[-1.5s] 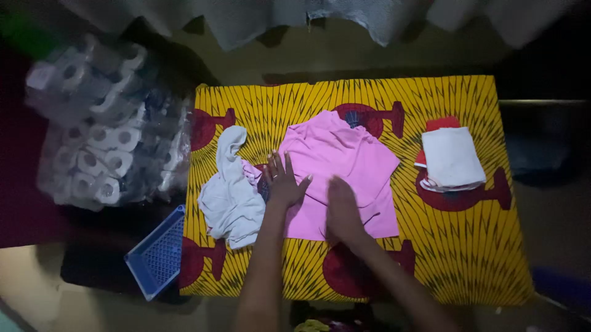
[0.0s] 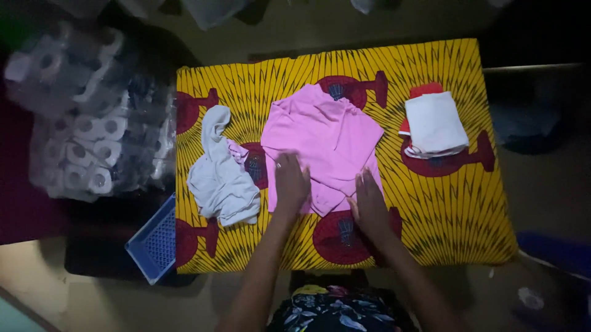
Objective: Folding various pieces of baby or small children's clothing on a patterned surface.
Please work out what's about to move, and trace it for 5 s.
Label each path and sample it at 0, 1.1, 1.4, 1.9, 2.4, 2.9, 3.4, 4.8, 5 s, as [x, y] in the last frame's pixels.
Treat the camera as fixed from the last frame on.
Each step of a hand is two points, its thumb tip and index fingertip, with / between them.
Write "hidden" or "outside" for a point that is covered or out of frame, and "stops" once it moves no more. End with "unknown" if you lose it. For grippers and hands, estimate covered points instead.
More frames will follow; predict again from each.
left hand: [310, 168]/[297, 156] [318, 193]/[320, 188] [317, 198]/[316, 193] [314, 197]/[315, 195] [309, 199]/[308, 198] [324, 197]/[321, 189] [316, 212]/[309, 206] [343, 206]/[319, 158] [342, 207]/[319, 159]
right hand: [347, 197]/[357, 174] [338, 198]/[336, 188] [330, 202]/[335, 190] [323, 187]/[318, 176] [330, 180]/[333, 175] [345, 188]/[337, 173] [342, 203]/[340, 196] [333, 143]/[340, 119] [331, 136]/[337, 115]

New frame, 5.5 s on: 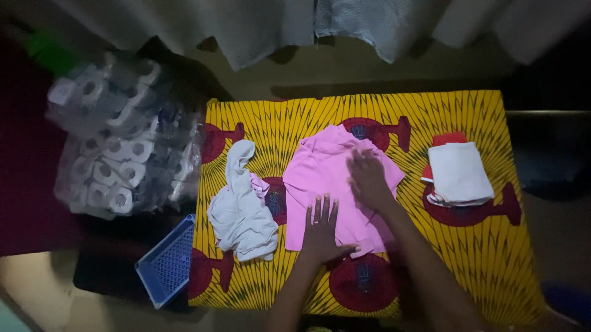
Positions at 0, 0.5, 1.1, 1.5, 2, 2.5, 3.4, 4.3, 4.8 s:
pink long-sleeved child's shirt: [341, 189] [343, 185] [341, 188] [337, 188] [339, 184] [320, 182] [305, 183] [320, 177] [347, 138]
left hand: [358, 252]/[336, 200] [359, 193]/[357, 184] [405, 169]/[390, 165] [390, 167]/[385, 158] [386, 160]/[388, 156] [326, 159]/[322, 147] [323, 207]/[311, 206] [320, 230]/[319, 207] [308, 173]/[311, 154]
right hand: [348, 177]/[345, 156] [388, 185]/[406, 171] [390, 211]/[402, 211] [393, 217]/[401, 219] [388, 222]/[393, 215] [318, 227]/[321, 211] [332, 166]/[343, 155] [355, 137]/[362, 134] [409, 125]/[412, 119]

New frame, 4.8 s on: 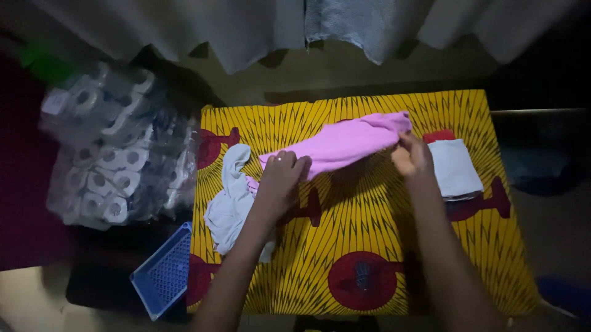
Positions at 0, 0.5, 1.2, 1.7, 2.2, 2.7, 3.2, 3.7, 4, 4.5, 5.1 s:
pink long-sleeved child's shirt: [339, 145] [340, 188] stops
left hand: [303, 180]/[305, 162] [300, 235]/[306, 209] [331, 202]/[318, 177] [336, 208]/[311, 179] [326, 210]/[298, 186] [332, 223]/[300, 188] [320, 223]/[322, 208] [314, 229]/[315, 219] [317, 216]/[320, 204] [336, 226]/[309, 185] [321, 212]/[300, 186]
right hand: [399, 132]/[401, 126] [401, 200]/[408, 187] [384, 170]/[389, 172] [354, 179]/[356, 168] [372, 185]/[378, 161] [340, 219]/[344, 189] [379, 199]/[384, 182] [384, 193]/[384, 180] [373, 188]/[371, 184] [351, 192]/[361, 164] [337, 206]/[347, 180]

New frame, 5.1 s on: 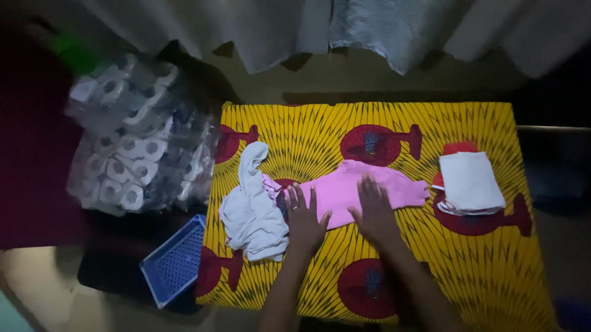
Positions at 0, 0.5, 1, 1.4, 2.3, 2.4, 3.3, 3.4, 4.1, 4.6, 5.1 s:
pink long-sleeved child's shirt: [351, 194] [351, 194] [351, 194] [354, 191] [356, 189] [356, 189] [363, 185] [362, 185] [370, 184] stops
left hand: [332, 213]/[312, 186] [338, 210]/[336, 183] [340, 215]/[319, 182] [307, 195]/[307, 178] [304, 195]/[298, 182] [305, 198]/[301, 182] [310, 185]/[304, 182] [325, 184]/[317, 180] [334, 188]/[327, 189] [349, 189]/[337, 191] [351, 191]/[339, 191]
right hand: [349, 208]/[360, 182] [343, 184]/[341, 163] [374, 192]/[388, 167] [355, 200]/[360, 181] [308, 236]/[310, 230] [307, 235]/[308, 227] [335, 220]/[331, 206] [339, 219]/[334, 205] [360, 207]/[387, 194] [370, 202]/[384, 194] [355, 222]/[363, 188]

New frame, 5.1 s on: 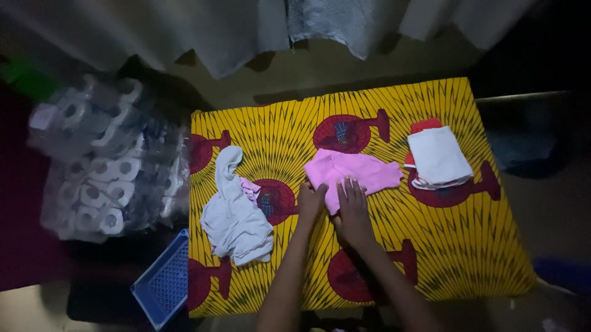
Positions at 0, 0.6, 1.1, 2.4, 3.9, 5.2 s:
pink long-sleeved child's shirt: [347, 177] [340, 183] [350, 186] [332, 192] [330, 195] [326, 196]
left hand: [329, 186]/[317, 187] [347, 182]/[321, 167] [341, 175]/[327, 159] [337, 194]/[330, 169] [319, 203]/[311, 182] [311, 201]/[302, 188]
right hand: [335, 216]/[338, 182] [337, 199]/[338, 186] [353, 206]/[370, 208] [346, 172]/[340, 155] [327, 194]/[336, 173] [322, 183]/[318, 169]

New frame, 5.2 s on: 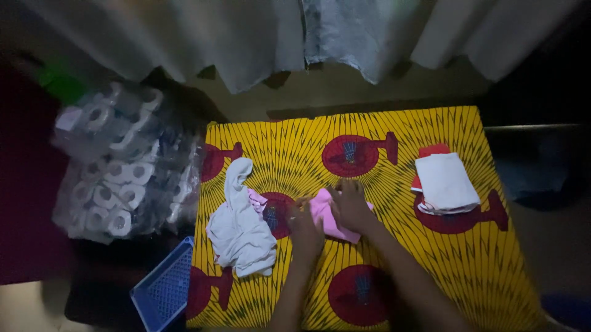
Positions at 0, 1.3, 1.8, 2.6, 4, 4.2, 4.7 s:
pink long-sleeved child's shirt: [334, 216] [333, 211] [329, 209] [331, 201] [344, 215] stops
left hand: [320, 220]/[311, 206] [331, 229]/[327, 238] [326, 216]/[308, 220] [315, 200]/[297, 198] [351, 252]/[330, 203] [348, 220]/[337, 190] [346, 221]/[328, 194]
right hand: [331, 202]/[328, 188] [340, 212]/[348, 193] [340, 213]/[347, 202] [350, 209]/[345, 198] [350, 215]/[364, 195] stops

